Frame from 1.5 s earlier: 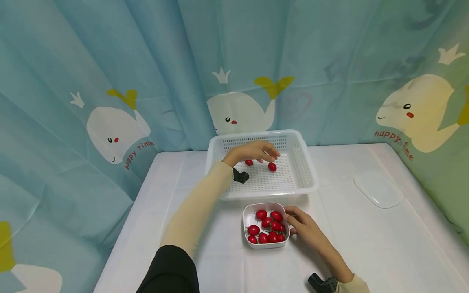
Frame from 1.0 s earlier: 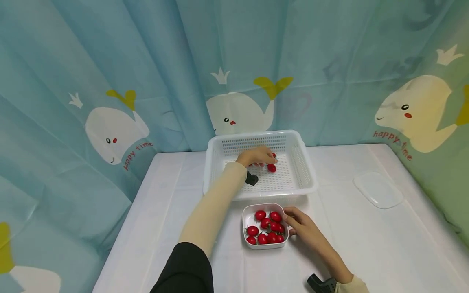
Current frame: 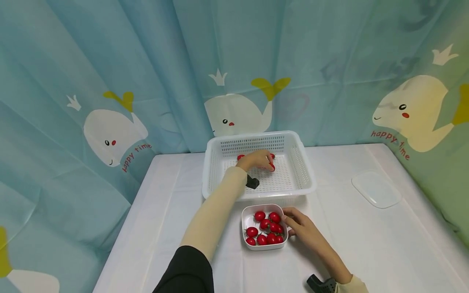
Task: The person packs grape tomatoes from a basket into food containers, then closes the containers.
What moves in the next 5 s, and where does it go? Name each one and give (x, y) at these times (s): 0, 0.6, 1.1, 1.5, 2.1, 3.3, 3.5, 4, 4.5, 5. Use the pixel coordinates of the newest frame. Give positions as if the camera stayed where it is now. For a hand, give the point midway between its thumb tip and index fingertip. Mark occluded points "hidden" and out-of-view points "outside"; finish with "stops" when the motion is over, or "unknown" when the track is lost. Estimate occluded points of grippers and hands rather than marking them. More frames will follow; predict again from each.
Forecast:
red grape tomato: (272, 168) (274, 157) (278, 163) (281, 177) (277, 209) (270, 225) (268, 228) stops
left hand: (273, 168) (276, 159) (280, 164) (283, 180) (278, 211) (270, 227) (268, 226) (266, 225) (264, 219) (262, 208)

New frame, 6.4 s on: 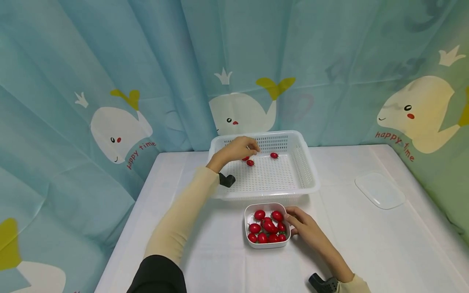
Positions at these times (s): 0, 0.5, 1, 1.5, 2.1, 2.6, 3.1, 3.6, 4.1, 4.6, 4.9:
red grape tomato: (245, 158) (245, 158) (246, 158) hidden hidden (247, 152) (253, 152) (254, 163) (252, 185) (263, 211) (266, 219)
left hand: (258, 152) (252, 149) (245, 152) (245, 156) (246, 158) (250, 154) (257, 153) (258, 166) (256, 188) (268, 216) (272, 224)

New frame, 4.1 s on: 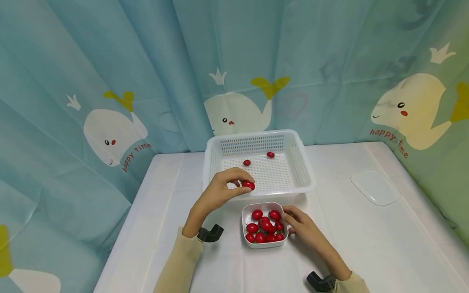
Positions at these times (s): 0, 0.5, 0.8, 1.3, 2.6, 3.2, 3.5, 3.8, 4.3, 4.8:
red grape tomato: (248, 186) (259, 211) (263, 219) (264, 223) (263, 216) (267, 216) (268, 216) (273, 221) stops
left hand: (253, 188) (265, 216) (269, 224) (270, 228) (269, 219) (271, 219) (267, 218) (264, 216) (260, 201) (251, 171)

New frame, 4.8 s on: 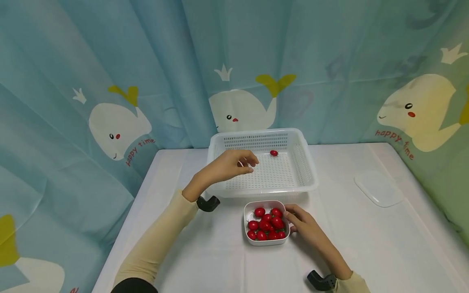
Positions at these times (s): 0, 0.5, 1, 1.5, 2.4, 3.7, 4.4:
red grape tomato: (250, 160) (250, 160) (250, 160) (250, 160) (250, 162) (252, 163) (256, 193)
left hand: (254, 169) (259, 156) (255, 151) (250, 154) (250, 160) (257, 166) (259, 199)

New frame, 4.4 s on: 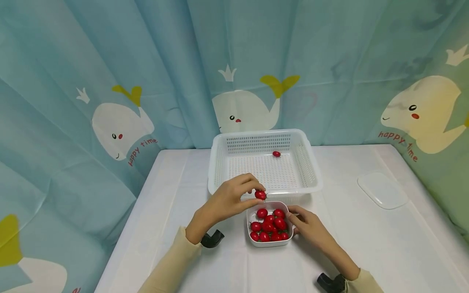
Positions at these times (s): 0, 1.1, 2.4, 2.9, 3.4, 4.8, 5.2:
red grape tomato: (260, 195) (259, 216) hidden (258, 219) stops
left hand: (262, 200) (259, 218) (259, 220) (258, 215) (260, 199) (275, 152) (276, 150)

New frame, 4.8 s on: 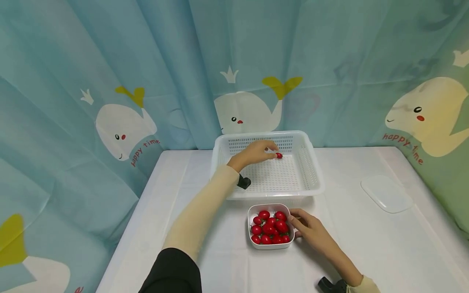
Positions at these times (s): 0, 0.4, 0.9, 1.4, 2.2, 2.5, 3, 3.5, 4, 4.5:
red grape tomato: (278, 155) (278, 155) (280, 156) (277, 157) (273, 147) (275, 153) (276, 166) (273, 187) (266, 211) (260, 222)
left hand: (277, 153) (278, 151) (281, 156) (279, 161) (277, 151) (281, 155) (280, 171) (277, 191) (269, 216) (263, 227)

